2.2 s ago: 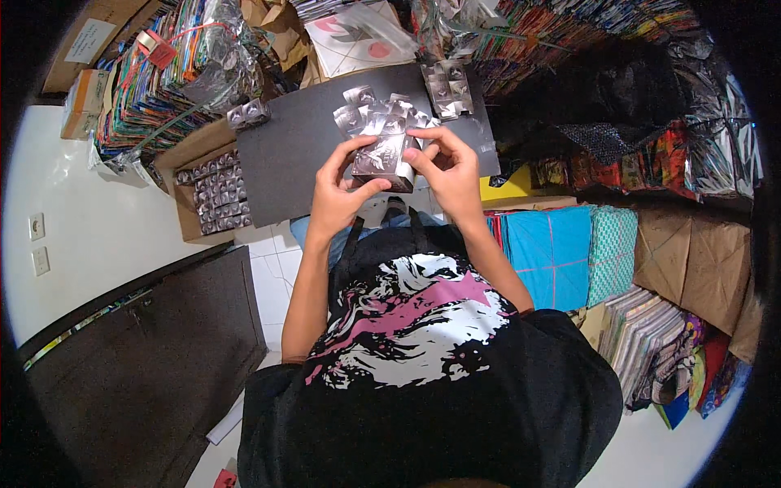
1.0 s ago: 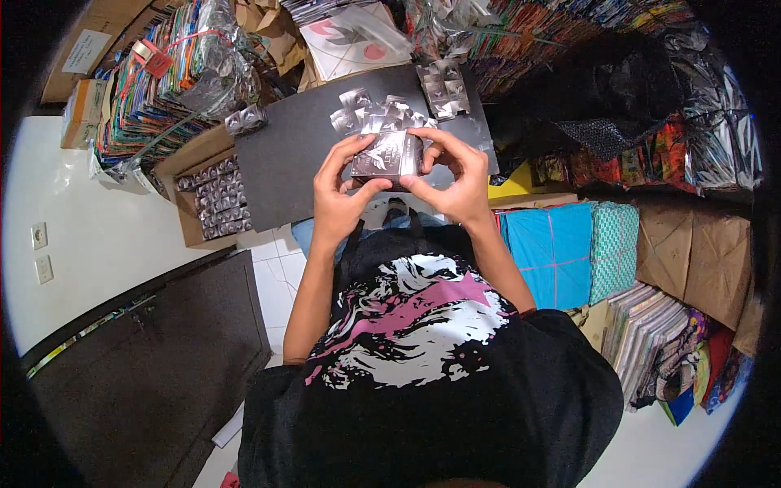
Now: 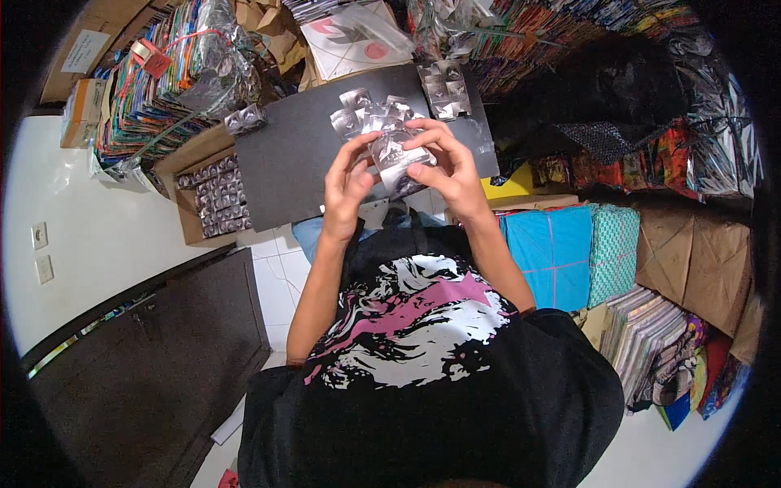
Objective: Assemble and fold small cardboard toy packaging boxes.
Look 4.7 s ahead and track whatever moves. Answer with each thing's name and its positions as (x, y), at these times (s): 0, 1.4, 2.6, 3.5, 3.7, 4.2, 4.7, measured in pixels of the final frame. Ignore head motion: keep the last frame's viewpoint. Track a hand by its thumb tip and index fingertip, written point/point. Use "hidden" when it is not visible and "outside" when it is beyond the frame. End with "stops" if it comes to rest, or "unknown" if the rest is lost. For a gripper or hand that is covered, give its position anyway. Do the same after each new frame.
small printed cardboard toy box: (400, 163) (404, 145) (390, 150) (254, 208) (244, 206) (243, 205) (253, 198)
left hand: (378, 175)/(375, 137) (401, 164)/(384, 125) (385, 165)/(374, 130) (255, 219)/(252, 184) (245, 221)/(240, 184) (247, 224)/(241, 174) (265, 220)/(250, 175)
right hand: (409, 169)/(403, 149) (410, 149)/(404, 125) (396, 152)/(392, 129) (259, 208)/(260, 184) (248, 208)/(248, 184) (253, 211)/(253, 186) (251, 207)/(263, 169)

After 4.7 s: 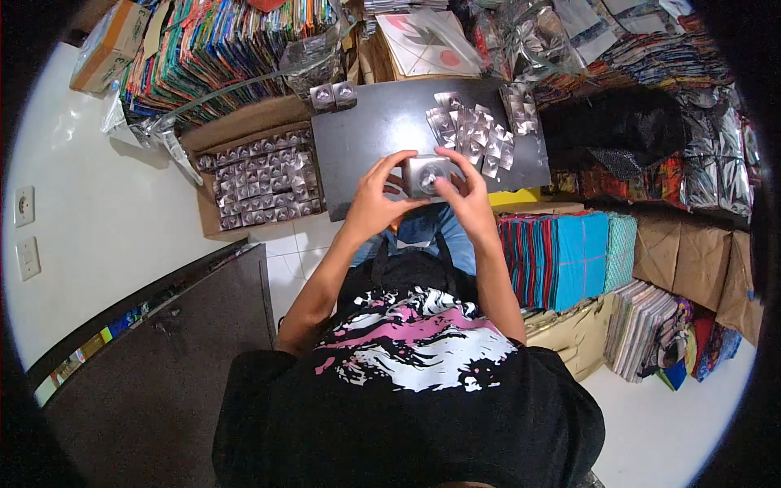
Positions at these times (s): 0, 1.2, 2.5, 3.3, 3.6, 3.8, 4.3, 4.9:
small printed cardboard toy box: (427, 177) (367, 93) stops
small printed cardboard toy box: hidden hidden (488, 144) (373, 141) (368, 188) (371, 189) (385, 188) (371, 174)
left hand: (424, 203)/(412, 152) (381, 220)/(373, 202) (404, 198)/(399, 180) (398, 172)/(377, 116) (352, 231)/(385, 152) (341, 228)/(375, 170) (377, 201)/(369, 172) (372, 170)/(361, 161)
right hand: (428, 186)/(437, 149) (441, 125)/(463, 109) (473, 158)/(505, 147) (400, 200)/(391, 144) (394, 208)/(394, 150) (389, 204)/(393, 155) (408, 203)/(404, 158) (390, 165)/(403, 167)

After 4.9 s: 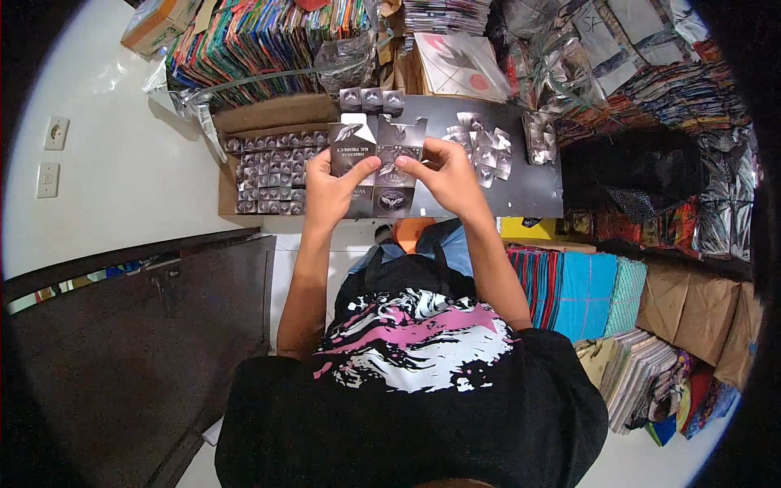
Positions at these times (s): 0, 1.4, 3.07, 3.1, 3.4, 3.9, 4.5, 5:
small printed cardboard toy box: (377, 166) (385, 176) (398, 163) (398, 163) (395, 164) (400, 165) (402, 157) (402, 158)
left hand: (377, 161)/(370, 152) (406, 205)/(377, 147) (409, 196)/(385, 155) (408, 195)/(383, 156) (400, 196)/(377, 162) (399, 191)/(386, 155) (396, 179)/(391, 173) (406, 185)/(395, 168)
right hand: (395, 160)/(409, 165) (392, 181)/(394, 159) (397, 177)/(400, 161) (397, 181)/(395, 163) (408, 172)/(396, 150) (409, 190)/(406, 179) (417, 173)/(421, 166) (420, 176)/(422, 167)

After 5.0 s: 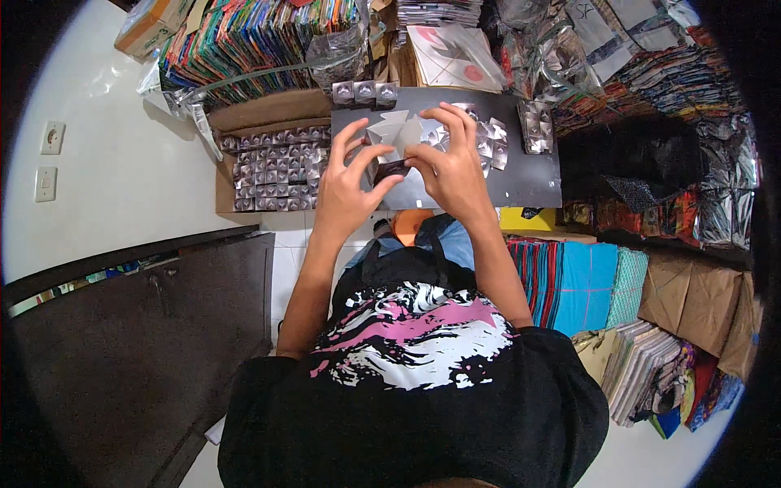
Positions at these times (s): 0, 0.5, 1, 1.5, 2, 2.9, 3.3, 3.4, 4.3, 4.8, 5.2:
small printed cardboard toy box: (393, 146) (396, 169) (397, 172) (388, 158) (391, 160) (381, 147) (391, 157) (392, 158) (400, 188) (400, 201) (399, 201)
left hand: (397, 174)/(385, 157) (393, 189)/(391, 161) (391, 198)/(389, 180) (387, 185)/(369, 161) (396, 184)/(363, 132) (383, 170)/(357, 134) (382, 181)/(377, 141) (384, 183)/(379, 143) (388, 207)/(397, 165) (394, 223)/(405, 181) (394, 219)/(405, 177)
right hand: (412, 164)/(413, 155) (412, 184)/(409, 172) (418, 195)/(411, 175) (409, 177)/(415, 168) (412, 175)/(413, 160) (414, 177)/(398, 158) (391, 179)/(392, 161) (390, 180)/(393, 163) (424, 157)/(417, 150) (416, 194)/(419, 180) (420, 186)/(425, 176)

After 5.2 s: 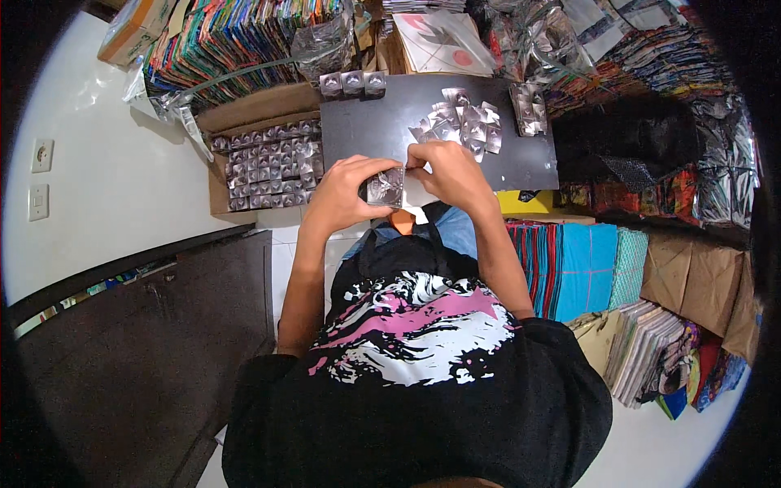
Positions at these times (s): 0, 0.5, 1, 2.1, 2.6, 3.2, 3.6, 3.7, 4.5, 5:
small printed cardboard toy box: (393, 189) (390, 189) (385, 177) (382, 174) (379, 152) (377, 151) (380, 152) (381, 155) (382, 170) (387, 172)
left hand: (389, 208)/(398, 165) (391, 211)/(390, 165) (393, 197)/(385, 152) (387, 196)/(384, 148) (379, 175)/(366, 132) (385, 175)/(363, 134) (378, 178)/(377, 144) (379, 180)/(381, 147) (389, 189)/(385, 157) (392, 193)/(389, 160)
right hand: (414, 173)/(418, 163) (405, 178)/(409, 163) (403, 167)/(405, 144) (413, 161)/(405, 145) (382, 171)/(394, 157) (378, 164)/(393, 147) (403, 175)/(404, 150) (401, 179)/(401, 156) (396, 168)/(404, 157) (399, 168)/(412, 162)

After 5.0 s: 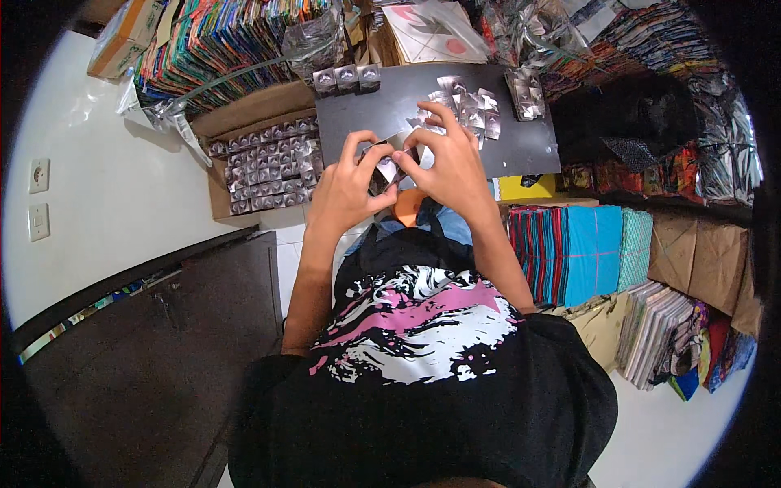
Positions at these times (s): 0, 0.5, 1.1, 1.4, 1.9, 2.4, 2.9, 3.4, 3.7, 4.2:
small printed cardboard toy box: (387, 163) (384, 163) (384, 162) (389, 162) (395, 167) (387, 178) (383, 173) (361, 158) (351, 157) (377, 159)
left hand: (393, 185)/(388, 152) (394, 185)/(390, 153) (394, 186)/(396, 145) (397, 184)/(389, 144) (400, 184)/(394, 149) (396, 192)/(391, 154) (394, 187)/(385, 148) (334, 149)/(361, 140) (319, 154)/(334, 138) (341, 152)/(355, 138)
right hand: (399, 159)/(412, 152) (401, 154)/(408, 150) (401, 155)/(402, 148) (409, 158)/(404, 149) (413, 145)/(413, 133) (412, 165)/(406, 158) (418, 163)/(399, 152) (409, 157)/(399, 150) (392, 172)/(372, 155) (395, 181)/(387, 169)

